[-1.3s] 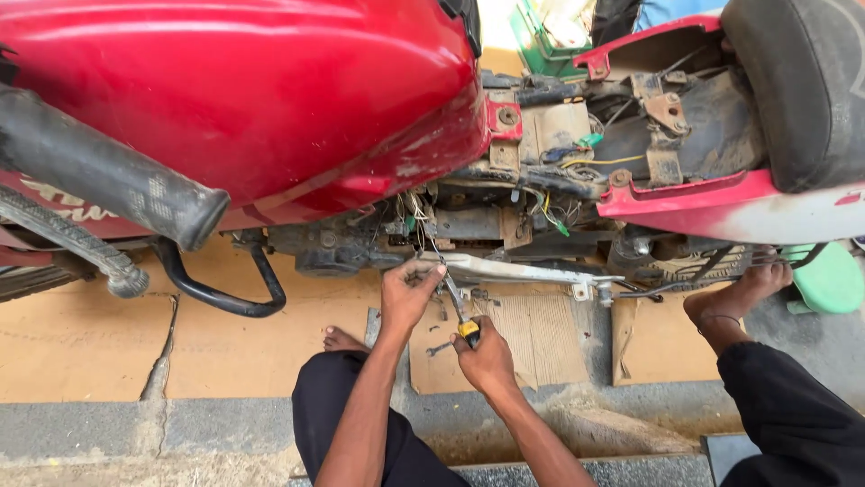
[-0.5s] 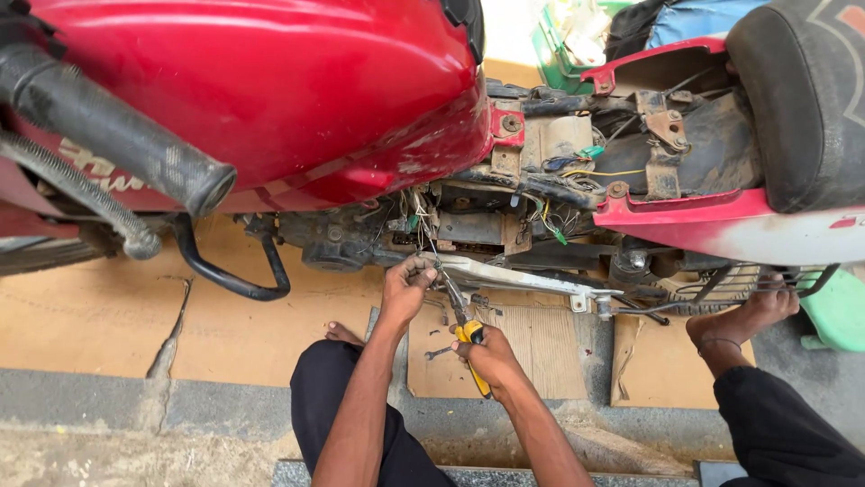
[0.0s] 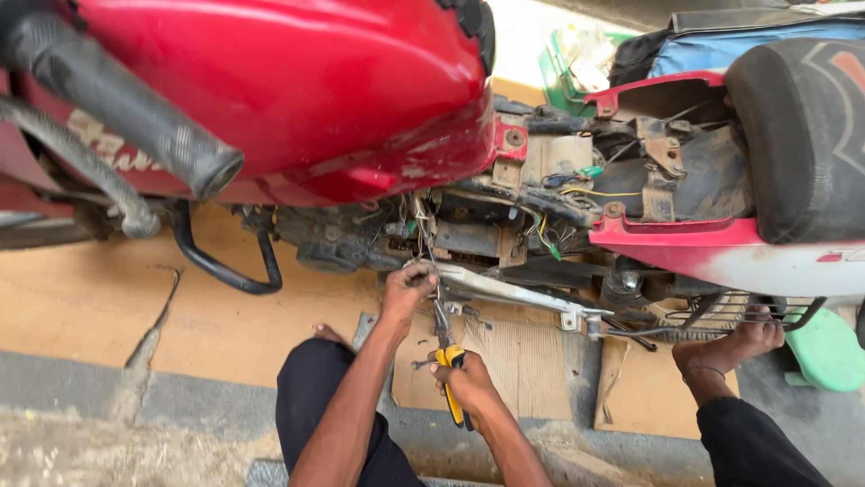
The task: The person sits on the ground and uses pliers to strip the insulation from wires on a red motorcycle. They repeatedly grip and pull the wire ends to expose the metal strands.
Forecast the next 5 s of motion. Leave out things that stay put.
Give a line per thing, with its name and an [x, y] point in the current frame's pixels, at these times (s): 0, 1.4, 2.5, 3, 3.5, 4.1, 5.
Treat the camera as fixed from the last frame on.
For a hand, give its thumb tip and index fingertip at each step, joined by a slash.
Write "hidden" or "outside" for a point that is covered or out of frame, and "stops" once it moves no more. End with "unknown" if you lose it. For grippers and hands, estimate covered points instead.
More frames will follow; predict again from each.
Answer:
yellow and black pliers: [449, 358] [429, 333] [433, 311] stops
left hand: [436, 278]/[437, 269] [435, 265]/[432, 264] [430, 270]/[425, 266] [420, 275]/[415, 270] [425, 266]/[424, 258] [432, 267]/[431, 257] [440, 268]/[438, 259]
right hand: [432, 368]/[428, 361] [416, 334]/[417, 330] [418, 310]/[418, 309] [418, 304]/[416, 308] [413, 312]/[422, 315] [418, 317]/[417, 314] [419, 303]/[421, 310]

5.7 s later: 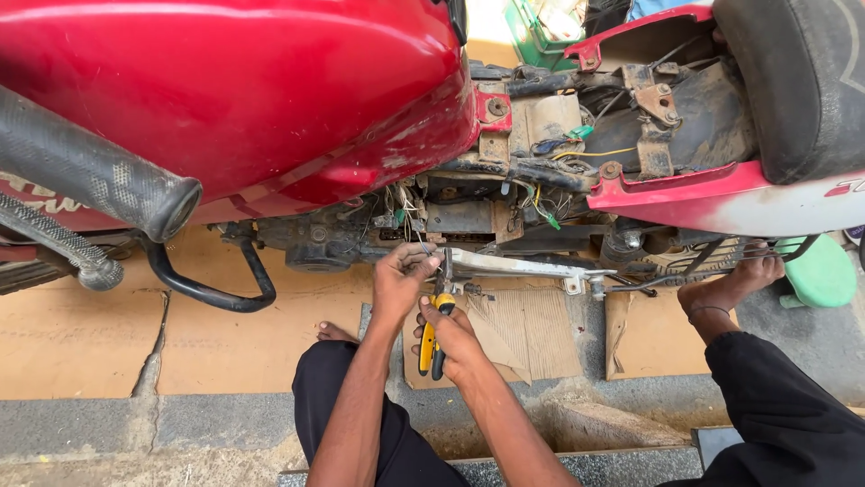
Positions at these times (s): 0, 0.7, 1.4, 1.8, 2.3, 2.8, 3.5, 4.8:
yellow and black pliers: [439, 310] [440, 305] [444, 310] [444, 310] [443, 310] [444, 315] [432, 313] [447, 333]
thin black electrical wire: [426, 242] [426, 249] [422, 242] [425, 242] [419, 245] [419, 249] [407, 268] [418, 274]
left hand: [438, 262]/[434, 247] [433, 276]/[430, 274] [430, 261]/[423, 253] [429, 264]/[428, 259] [431, 261]/[427, 265] [426, 270]/[426, 266] [407, 292]/[399, 300] [433, 297]/[422, 286]
right hand: [423, 301]/[424, 312] [425, 296]/[423, 303] [425, 310]/[430, 319] [426, 311]/[429, 318] [424, 311]/[427, 316] [425, 317]/[428, 326] [417, 321]/[419, 325] [428, 345]/[434, 350]

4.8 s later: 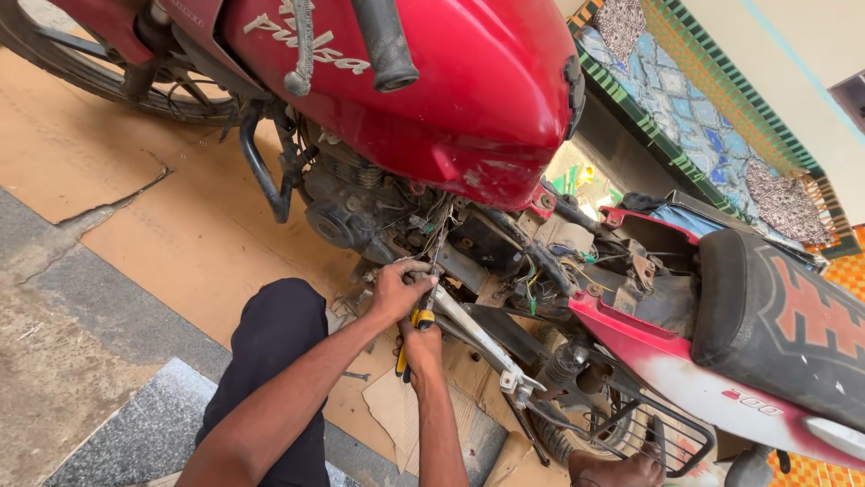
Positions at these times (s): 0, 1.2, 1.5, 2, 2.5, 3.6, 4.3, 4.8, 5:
right hand: [400, 318]/[400, 327] [400, 313]/[401, 318] [401, 313]/[404, 318] [416, 319]/[412, 320] [417, 322]/[414, 323] [404, 323]/[410, 326] [407, 315]/[407, 328] stops

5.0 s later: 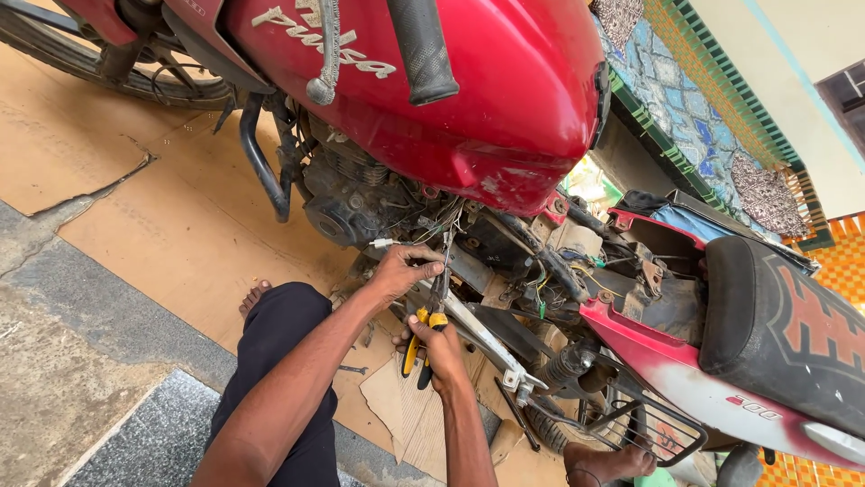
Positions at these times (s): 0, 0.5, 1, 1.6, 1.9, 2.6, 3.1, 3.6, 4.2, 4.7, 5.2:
yellow and black pliers: [430, 322] [434, 317] [428, 311] [427, 305] [429, 306] [428, 310] [434, 318] [440, 356] [450, 355] [445, 357] [440, 332]
left hand: [443, 272]/[445, 262] [448, 285]/[439, 278] [432, 268]/[449, 274] [427, 256]/[442, 267] [427, 262]/[442, 269] [448, 251]/[459, 260] [455, 258]/[461, 260] [449, 248]/[460, 252] [451, 244]/[449, 246] [449, 243]/[447, 251] [457, 245]/[463, 248]
right hand: [413, 317]/[411, 323] [412, 315]/[415, 322] [400, 326]/[431, 326] [408, 332]/[429, 328] [411, 334]/[434, 330] [405, 337]/[421, 333] [413, 353]/[420, 320] [426, 396]/[417, 351] [435, 390]/[428, 349] [431, 388]/[426, 348] [429, 370]/[422, 325]

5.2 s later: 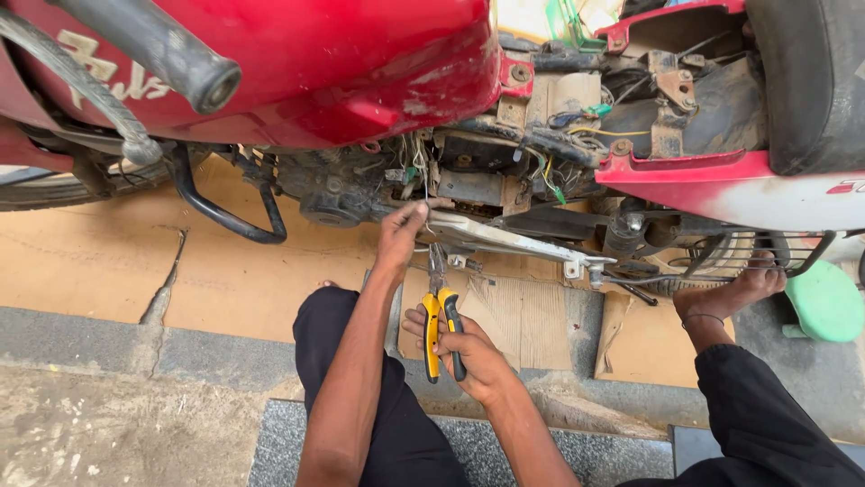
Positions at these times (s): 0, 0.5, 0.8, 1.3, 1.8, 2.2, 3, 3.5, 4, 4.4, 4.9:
yellow and black pliers: [441, 307] [439, 294] [456, 283] [452, 267] [451, 263] [449, 265] [449, 266] [447, 266] [445, 265] stops
left hand: [423, 206]/[435, 201] [426, 212]/[428, 203] [425, 213]/[424, 203] [421, 218]/[424, 212] [423, 218]/[428, 210] [425, 213]/[436, 208] [427, 217]/[434, 208] [427, 217]/[435, 211] [433, 221]/[439, 225] [433, 221]/[438, 219] [430, 218]/[435, 217]
right hand: [444, 350]/[422, 308] [447, 336]/[423, 293] [459, 329]/[450, 282] [461, 311]/[455, 248] [455, 305]/[457, 243] [455, 309]/[455, 247] [449, 307]/[455, 250] [448, 306]/[454, 250] [440, 289]/[447, 282] [429, 276]/[432, 278] [423, 264]/[436, 284]

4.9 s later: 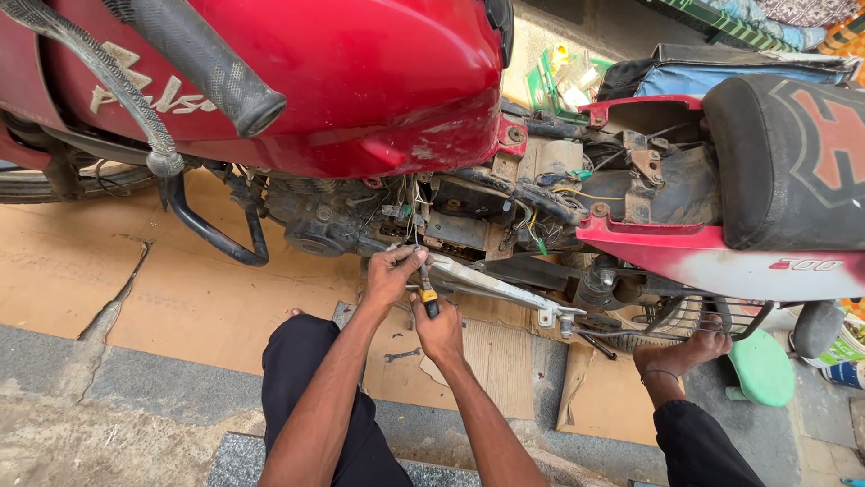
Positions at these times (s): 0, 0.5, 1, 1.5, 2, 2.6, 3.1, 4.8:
yellow and black pliers: [428, 296] [428, 292] [427, 293] [440, 306] [447, 338] [429, 317] [426, 310] [390, 303]
thin black electrical wire: [416, 239] [416, 238] [411, 240] [428, 239] [421, 248] [423, 240] [421, 235] [392, 226]
left hand: [424, 252]/[427, 252] [424, 253]/[428, 250] [417, 254]/[424, 250] [421, 260]/[427, 245] [414, 244]/[427, 240] [423, 249]/[430, 245] [419, 245]/[427, 243] [393, 250]/[401, 252]
right hand: [413, 296]/[423, 317] [416, 297]/[430, 305] [423, 306]/[435, 300] [429, 318]/[426, 313] [440, 347]/[435, 335] [423, 322]/[417, 320] [420, 312]/[412, 314] [573, 325]/[576, 323]

